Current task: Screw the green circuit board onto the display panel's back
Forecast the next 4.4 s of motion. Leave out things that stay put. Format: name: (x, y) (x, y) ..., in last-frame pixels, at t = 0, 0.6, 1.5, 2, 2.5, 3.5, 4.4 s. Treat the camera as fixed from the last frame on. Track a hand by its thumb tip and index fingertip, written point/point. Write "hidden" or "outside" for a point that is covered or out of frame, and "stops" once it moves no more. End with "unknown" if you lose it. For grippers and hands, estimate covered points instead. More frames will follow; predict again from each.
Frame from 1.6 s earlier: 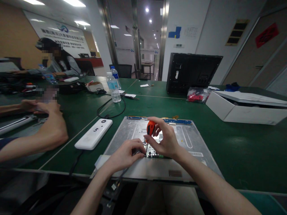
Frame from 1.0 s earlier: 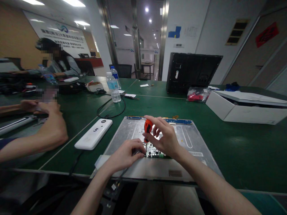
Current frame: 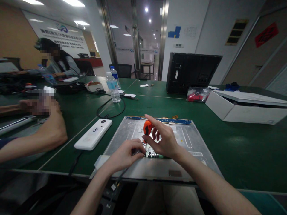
orange and black screwdriver: (147, 131) (148, 131) (148, 131) (148, 131) (148, 130) (149, 131) (163, 120)
right hand: (145, 136)/(145, 118) (148, 137)/(145, 117) (146, 138)/(145, 117) (145, 138)/(145, 118) (146, 138)/(146, 119) (146, 138)/(148, 122) (155, 124)/(165, 109)

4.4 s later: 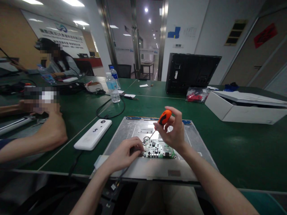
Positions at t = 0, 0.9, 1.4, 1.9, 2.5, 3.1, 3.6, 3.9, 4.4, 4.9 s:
orange and black screwdriver: (163, 120) (191, 138) (189, 133) (181, 111) (184, 113) (184, 112) (186, 109) (182, 110) (180, 112) (179, 112)
left hand: (141, 152)/(142, 155) (139, 134)/(136, 127) (147, 122)/(143, 123) (149, 122)/(149, 123) (169, 129)/(170, 131) stops
right hand: (155, 124)/(165, 110) (189, 131)/(191, 129) (186, 127)/(189, 126) (177, 106)/(181, 108) (181, 107)/(185, 109) (182, 108)/(186, 107) (182, 108)/(188, 103) (178, 112)/(183, 103) (175, 114)/(181, 104) (175, 115)/(180, 104)

